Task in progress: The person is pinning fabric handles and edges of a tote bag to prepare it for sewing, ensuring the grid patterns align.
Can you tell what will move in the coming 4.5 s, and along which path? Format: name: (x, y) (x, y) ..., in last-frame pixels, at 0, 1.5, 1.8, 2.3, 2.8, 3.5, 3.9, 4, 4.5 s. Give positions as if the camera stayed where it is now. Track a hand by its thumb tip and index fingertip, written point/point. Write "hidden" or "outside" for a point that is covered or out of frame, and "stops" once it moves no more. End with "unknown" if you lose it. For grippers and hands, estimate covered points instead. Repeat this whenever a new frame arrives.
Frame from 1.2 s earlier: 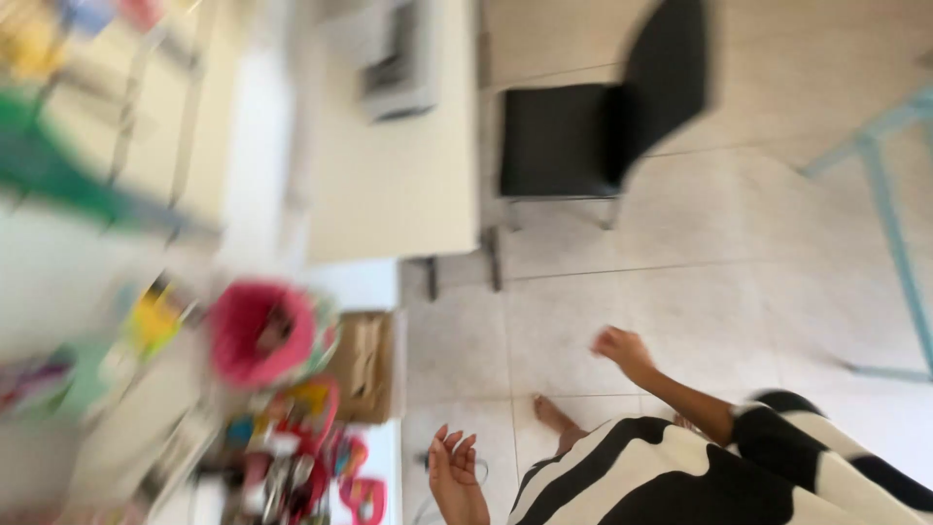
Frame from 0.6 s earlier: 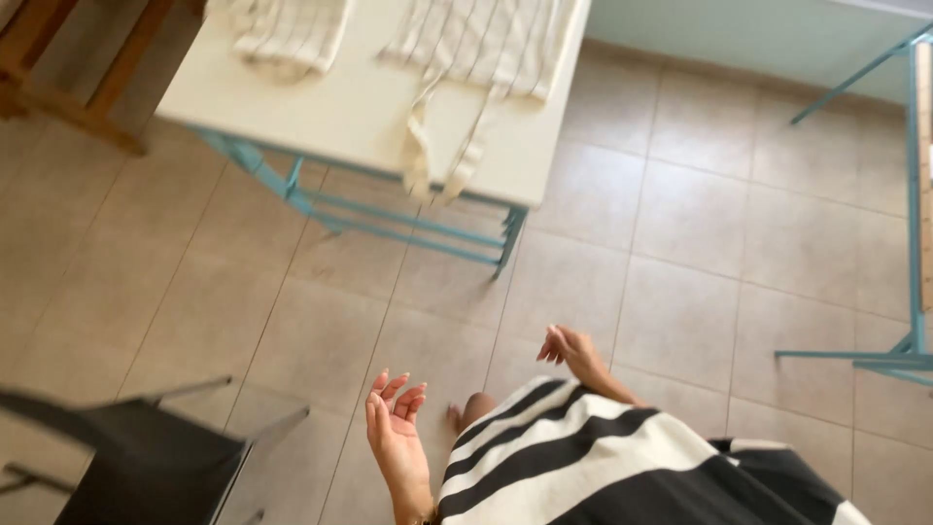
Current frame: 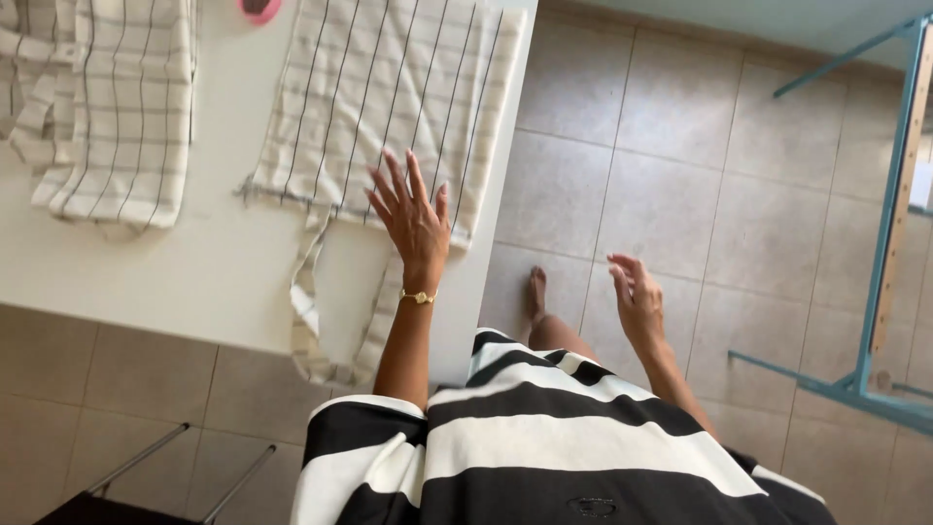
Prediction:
cream grid-patterned tote bag with handles: (391, 111) (395, 105) (381, 103) (378, 107) (385, 110) (406, 118) (415, 152) (413, 153) (408, 156)
left hand: (443, 190)/(408, 162) (318, 340)/(312, 329) (307, 397)/(290, 388) (315, 390)/(304, 391) (341, 406)/(302, 406) (384, 153)/(339, 150) (375, 176)/(330, 172) (387, 165)/(342, 176) (404, 145)/(356, 134)
right hand: (612, 269)/(610, 257) (366, 111)/(336, 90) (359, 104)/(332, 86) (358, 101)/(332, 84) (361, 100)/(334, 82) (392, 69)/(365, 47) (448, 81)/(419, 62) (439, 81)/(409, 65) (440, 103)/(397, 85)

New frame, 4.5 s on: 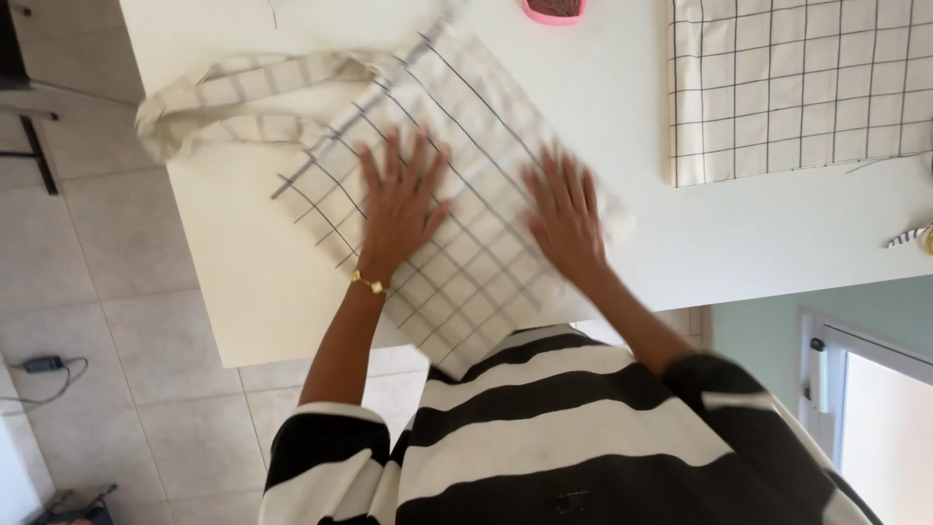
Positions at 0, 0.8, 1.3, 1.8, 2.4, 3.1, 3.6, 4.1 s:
cream grid-patterned tote bag with handles: (456, 207) (373, 204) (373, 202) (296, 222) (346, 180) (319, 180) (296, 191) (296, 191)
left hand: (459, 207)/(450, 150) (376, 187)/(354, 142) (354, 202)/(316, 162) (405, 222)/(421, 169) (330, 159)/(297, 114) (367, 157)/(345, 118) (302, 173)/(270, 138) (358, 183)/(337, 138)
right hand: (524, 221)/(523, 174) (467, 149)/(489, 103) (435, 170)/(434, 123) (436, 346)/(435, 301) (566, 206)/(583, 160) (445, 176)/(442, 133) (432, 176)/(434, 135) (482, 172)/(490, 131)

